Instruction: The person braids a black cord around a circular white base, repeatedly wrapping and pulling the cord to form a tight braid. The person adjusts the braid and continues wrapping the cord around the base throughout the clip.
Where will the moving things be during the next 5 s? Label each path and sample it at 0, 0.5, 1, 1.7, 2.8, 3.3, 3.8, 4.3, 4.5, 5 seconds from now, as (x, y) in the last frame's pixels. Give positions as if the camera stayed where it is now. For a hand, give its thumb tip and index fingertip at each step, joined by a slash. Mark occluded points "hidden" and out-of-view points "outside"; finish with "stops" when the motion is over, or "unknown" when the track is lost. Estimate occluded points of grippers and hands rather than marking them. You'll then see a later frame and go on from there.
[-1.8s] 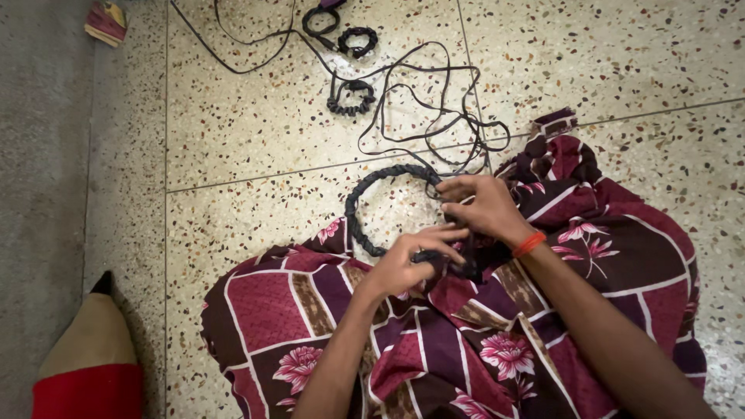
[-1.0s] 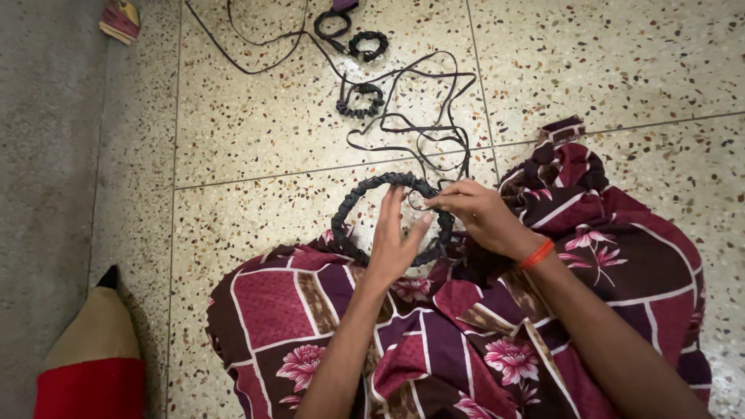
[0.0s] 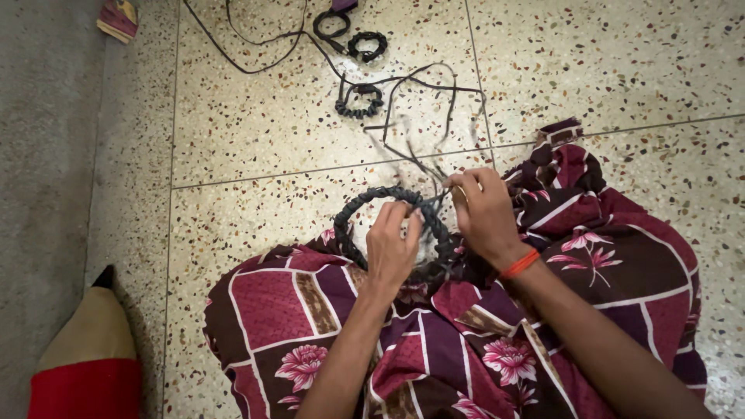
large black braided ring: (393, 235) (398, 236) (404, 237) (410, 228) (409, 231) (413, 232) stops
long black cord: (419, 142) (435, 146) (433, 151) (433, 149) (458, 133) (489, 120) (431, 112) (426, 117) (431, 116) (436, 111)
left hand: (414, 213)/(411, 210) (396, 201)/(397, 197) (373, 203)/(390, 181) (397, 209)/(394, 183) (383, 214)/(363, 188) (391, 220)/(372, 190) (396, 204)/(396, 201) (410, 216)/(415, 202) (403, 231)/(418, 200) (445, 243)/(443, 223)
right hand: (452, 195)/(450, 184) (422, 241)/(421, 217) (453, 192)/(452, 191) (454, 185)/(463, 179) (461, 187)/(454, 191) (534, 144)/(512, 137) (438, 210)/(437, 190) (423, 233)/(414, 219) (433, 214)/(425, 210) (481, 183)/(468, 180)

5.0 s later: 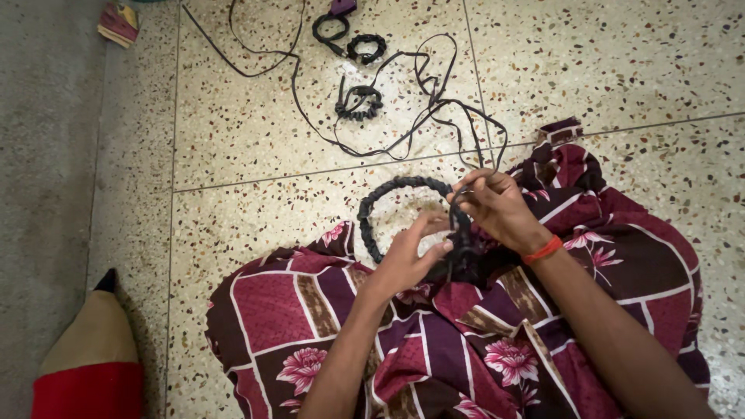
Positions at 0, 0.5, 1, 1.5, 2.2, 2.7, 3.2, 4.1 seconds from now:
long black cord: (433, 112) (415, 132) (430, 128) (420, 153) (385, 152) (381, 148) (424, 122) (478, 74)
left hand: (445, 243)/(442, 223) (390, 212)/(393, 203) (432, 231)/(431, 214) (426, 223)/(435, 212) (438, 232)/(444, 220) (447, 282)/(455, 274) (403, 241)/(397, 225) (420, 259)/(431, 234)
right hand: (479, 183)/(466, 180) (436, 239)/(422, 223) (499, 166)/(486, 167) (445, 217)/(431, 203) (430, 232)/(417, 204) (479, 182)/(478, 146) (571, 165)/(565, 128) (566, 97)/(542, 92)

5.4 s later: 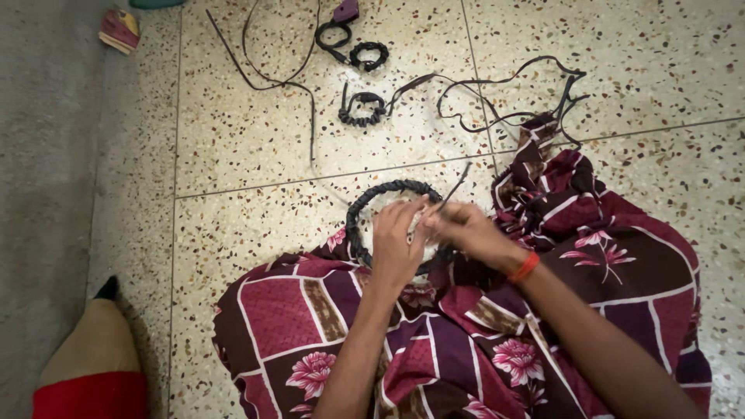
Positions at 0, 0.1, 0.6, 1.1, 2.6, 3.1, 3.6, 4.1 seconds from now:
large black braided ring: (399, 228) (399, 228) (399, 228) (399, 228) (414, 219) stops
long black cord: (487, 111) (487, 116) (484, 106) (497, 120) (504, 114) (481, 125) (481, 111) (483, 113)
left hand: (432, 220)/(427, 201) (424, 220)/(414, 205) (419, 216)/(418, 209) (430, 215)/(423, 197) (402, 227)/(407, 199) (429, 219)/(430, 208) (421, 218)/(419, 192) (445, 227)/(447, 217)
right hand: (438, 221)/(426, 222) (455, 193)/(446, 195) (449, 204)/(437, 188) (437, 212)/(426, 213) (545, 149)/(539, 163) (446, 223)/(436, 193) (470, 181)/(464, 185) (475, 192)/(463, 172)

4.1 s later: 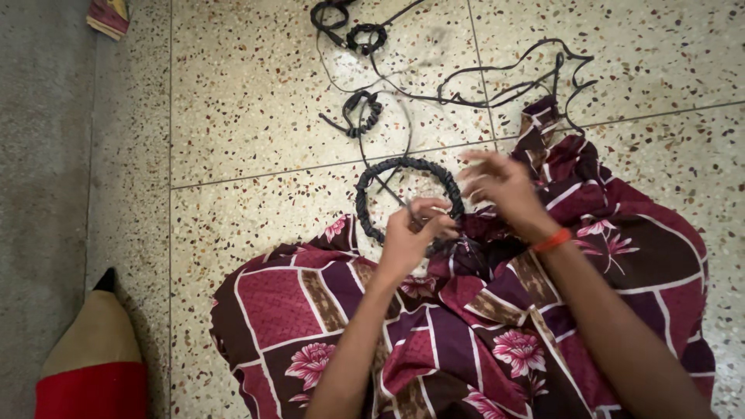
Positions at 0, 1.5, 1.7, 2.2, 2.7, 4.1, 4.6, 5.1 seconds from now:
large black braided ring: (410, 207) (410, 207) (410, 207) (410, 207) (410, 207) (405, 208) (369, 189) (372, 187)
long black cord: (483, 100) (491, 102) (509, 97) (487, 96) (514, 97) (492, 96) (494, 96) (501, 95)
left hand: (444, 217)/(446, 208) (371, 196)/(405, 181) (439, 218)/(444, 208) (417, 202)/(431, 203) (414, 201)/(436, 201) (446, 240)/(437, 221) (411, 206)/(401, 186) (406, 204)/(399, 186)
right hand: (475, 182)/(462, 162) (427, 232)/(421, 234) (486, 163)/(472, 173) (431, 227)/(425, 223) (427, 236)/(424, 230) (458, 227)/(460, 214) (469, 201)/(458, 190) (484, 155)/(491, 144)

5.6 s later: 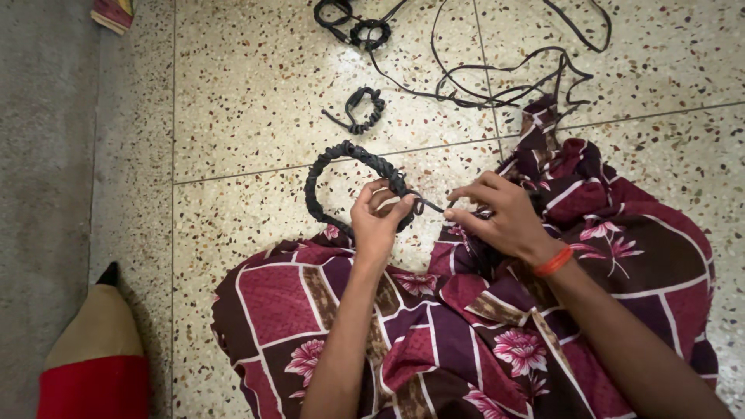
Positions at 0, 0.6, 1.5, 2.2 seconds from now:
large black braided ring: (359, 190) (367, 208) (374, 217) (386, 207)
left hand: (409, 199)/(393, 184) (414, 199)/(400, 191) (415, 199)/(406, 193) (422, 207)/(405, 175)
right hand: (449, 216)/(454, 200) (436, 237)/(441, 227) (474, 163)/(481, 158) (441, 215)/(438, 205)

